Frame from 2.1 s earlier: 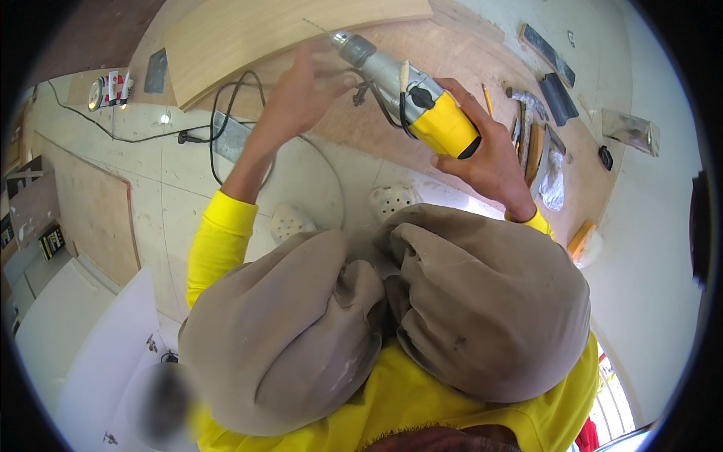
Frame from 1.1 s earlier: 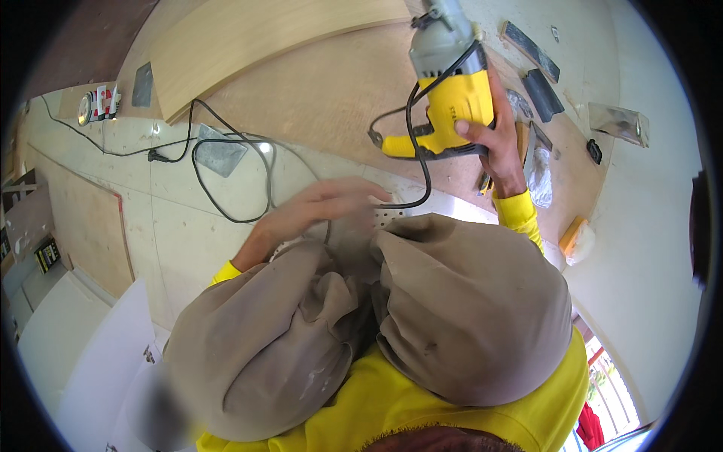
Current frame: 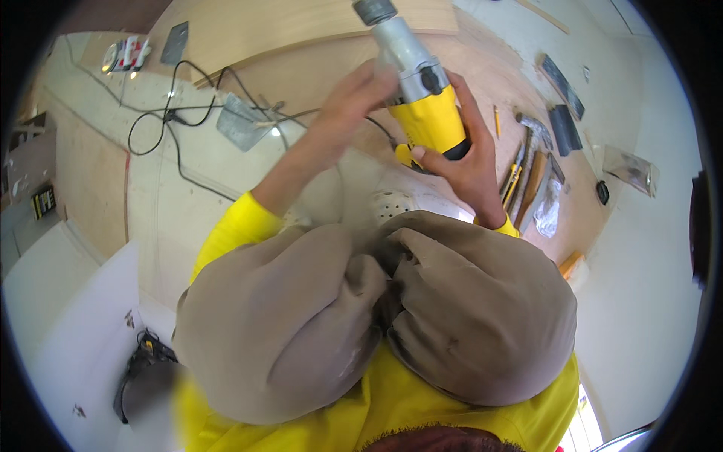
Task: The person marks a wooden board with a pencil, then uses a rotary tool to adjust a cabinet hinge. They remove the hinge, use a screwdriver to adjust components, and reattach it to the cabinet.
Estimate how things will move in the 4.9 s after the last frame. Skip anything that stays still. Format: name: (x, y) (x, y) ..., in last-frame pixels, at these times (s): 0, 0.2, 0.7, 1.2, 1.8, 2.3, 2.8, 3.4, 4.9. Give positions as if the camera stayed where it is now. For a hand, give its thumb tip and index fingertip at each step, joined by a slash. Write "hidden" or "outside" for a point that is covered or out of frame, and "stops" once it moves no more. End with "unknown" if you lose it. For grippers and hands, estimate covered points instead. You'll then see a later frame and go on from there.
yellow and grey corded drill: (420, 96) (348, 131) (249, 222) (262, 215) (266, 202) (269, 200) (268, 196) (272, 163) (400, 118)
black power cord: (209, 110) (209, 110) (211, 111) (208, 106) (243, 88) (261, 83) (266, 71) (208, 100) (262, 112)
metal chuck key: hidden hidden hidden hidden hidden (353, 81) (392, 107) (357, 51) (455, 111)
thin drill bit: hidden hidden (145, 129) (202, 114) (221, 91) (231, 82) (231, 83) (234, 46) (450, 113)
left hand: (379, 69)/(393, 71) (316, 74)/(357, 79) (183, 186)/(234, 173) (219, 168)/(252, 154) (224, 147)/(263, 137) (229, 140)/(267, 132) (227, 138)/(266, 131) (251, 115)/(262, 90) (443, 147)/(429, 103)
right hand: (417, 154)/(440, 75) (390, 161)/(386, 102) (261, 115)/(251, 118) (269, 122)/(262, 121) (307, 109)/(291, 107) (366, 91)/(350, 88) (390, 115)/(377, 103) (345, 30)/(334, 40) (434, 79)/(443, 106)

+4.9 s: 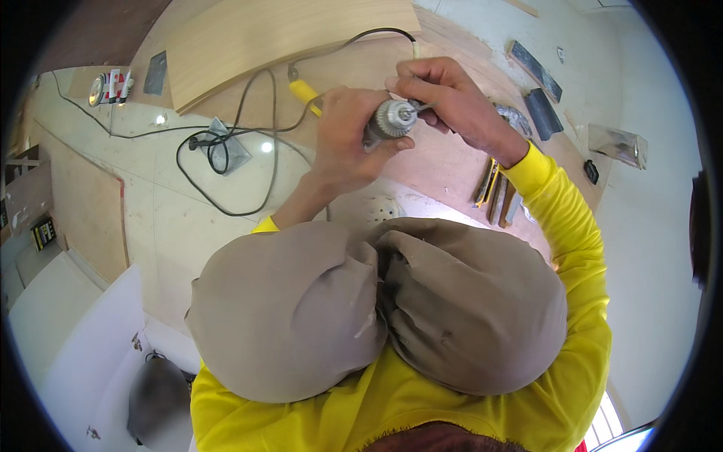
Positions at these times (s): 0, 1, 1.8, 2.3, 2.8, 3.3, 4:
yellow and grey corded drill: (367, 122) (384, 120) (372, 95) (332, 87) (341, 94) (336, 97) (336, 91)
metal chuck key: (423, 108) (434, 102) (419, 81) (370, 46) (384, 53) (379, 60) (371, 56)
claw hammer: (514, 127) (514, 127) (514, 127) (507, 140) (525, 109) (516, 109) (444, 107)
thin drill bit: (416, 111) (462, 118) (395, 76) (348, 67) (356, 73) (350, 77) (350, 70)
left hand: (412, 145)/(393, 103) (431, 135)/(401, 101) (408, 115)/(417, 72) (382, 88)/(364, 39) (384, 97)/(369, 45) (371, 99)/(367, 50) (366, 93)/(363, 45)
right hand: (393, 80)/(406, 105) (423, 78)/(421, 116) (473, 53)/(472, 46) (505, 139)/(516, 134) (517, 102)/(529, 94) (496, 112)/(512, 94) (432, 124)/(450, 110)

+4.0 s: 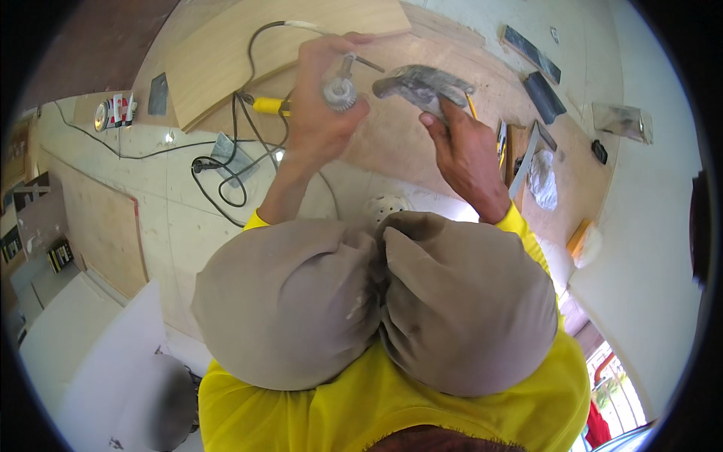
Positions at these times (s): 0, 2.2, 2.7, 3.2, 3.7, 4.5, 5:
yellow and grey corded drill: (331, 99) (334, 89) (330, 88) (332, 86) (333, 83) (337, 90) (337, 78)
metal chuck key: (361, 61) (416, 70) (409, 66) (391, 81) (388, 76) (399, 78) (409, 79)
claw hammer: (438, 104) (412, 147) stops
thin drill bit: (342, 77) (375, 37) (369, 39) (367, 42) (369, 35) (380, 39) (368, 39)
left hand: (362, 98)/(351, 52) (359, 91)/(345, 56) (357, 92)/(346, 56) (366, 92)/(350, 54) (371, 87)/(355, 51) stops
right hand: (430, 122)/(447, 107) (417, 80)/(405, 58) (402, 63)/(400, 69) (392, 72)/(387, 81) (379, 72)/(382, 72) (394, 81)/(388, 70) (413, 95)/(407, 81)

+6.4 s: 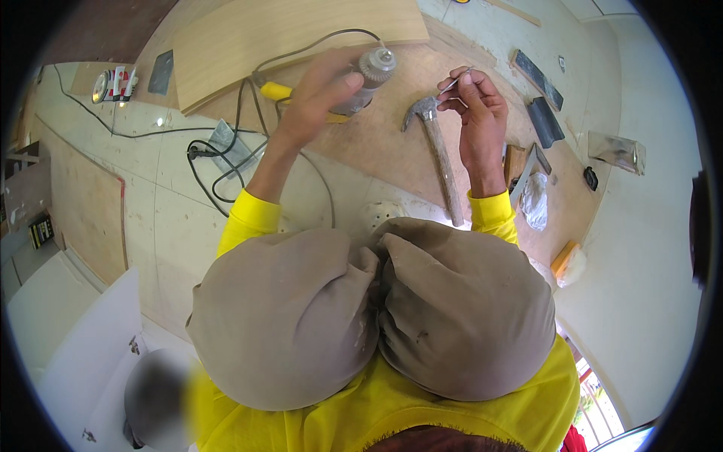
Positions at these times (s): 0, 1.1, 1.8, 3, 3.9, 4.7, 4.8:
yellow and grey corded drill: (352, 90) (346, 85) (344, 87) (353, 97) (360, 87) (352, 106) (347, 110)
thin drill bit: (455, 81) (448, 84) (448, 88) (442, 98) hidden hidden hidden
left hand: (366, 89)/(370, 55) (374, 104)/(363, 55) (374, 111)/(368, 62) (372, 124)/(375, 78) (394, 113)/(394, 53) (394, 132)/(386, 62) (381, 138)/(373, 68)
right hand: (464, 76)/(451, 74) (459, 80)/(443, 76) (457, 83)/(443, 80) (448, 94)/(437, 91) (384, 114)/(391, 82) (340, 127)/(351, 83) (340, 129)/(350, 83)

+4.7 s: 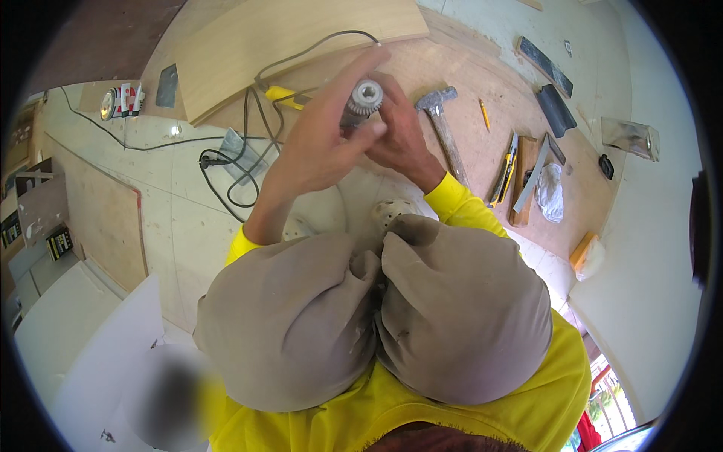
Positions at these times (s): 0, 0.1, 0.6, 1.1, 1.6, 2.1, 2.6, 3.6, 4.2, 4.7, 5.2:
yellow and grey corded drill: (354, 107) (349, 112) (339, 106) (334, 108) (333, 116) (374, 99) (374, 93) (377, 92) (396, 90) stops
light grey sandpaper sheet: (242, 157) (242, 157) (242, 157) (242, 157) (242, 157) (246, 178) (169, 109) (131, 136) hidden hidden hidden
dark grey sandpaper sheet: (167, 86) (167, 86) (167, 86) (167, 86) (167, 86) (167, 86) (170, 82) (135, 124) hidden hidden hidden
left hand: (395, 132)/(382, 60) (383, 138)/(370, 68) (369, 149)/(354, 81) (371, 140)/(345, 75) (237, 121)/(221, 114) (248, 161)/(235, 152) (173, 91)/(157, 75) (119, 135)/(128, 132) unknown
right hand: (346, 129)/(352, 83) (345, 131)/(350, 84) (353, 122)/(367, 79) (364, 116)/(374, 72) (377, 131)/(392, 82) (417, 107)/(431, 78) (430, 96)/(436, 83) (423, 96)/(423, 93) (509, 254)/(502, 241) (537, 380)/(529, 363) outside

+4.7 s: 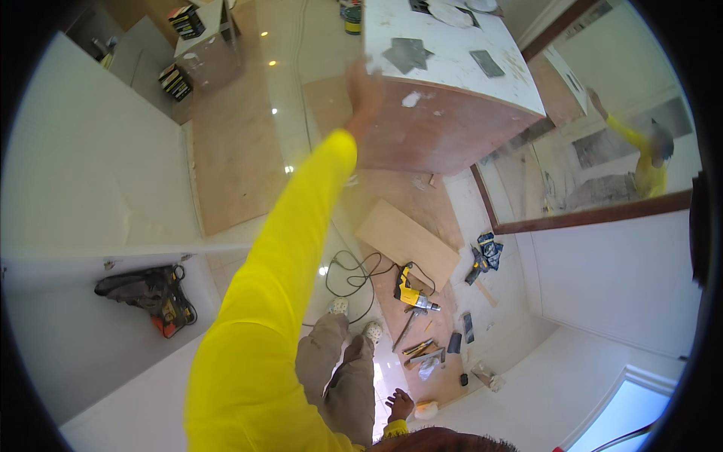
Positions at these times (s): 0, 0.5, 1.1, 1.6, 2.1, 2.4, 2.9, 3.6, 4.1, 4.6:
left hand: (376, 64)/(368, 57) (288, 379)/(287, 380) (295, 378)/(294, 372) (273, 360)/(272, 356) (228, 321)/(226, 319) (206, 300)/(206, 299) (179, 307)/(183, 304) (160, 312)/(158, 316) (152, 322)/(148, 321) (149, 325)/(147, 322)
right hand: (396, 394)/(395, 389) (396, 348)/(395, 340) (348, 337)/(340, 332) (320, 300)/(313, 289) (252, 294)/(244, 293) (231, 288)/(225, 287) (211, 296)/(206, 296) (208, 287)/(203, 289) (204, 291)/(200, 293) (203, 284)/(199, 286)

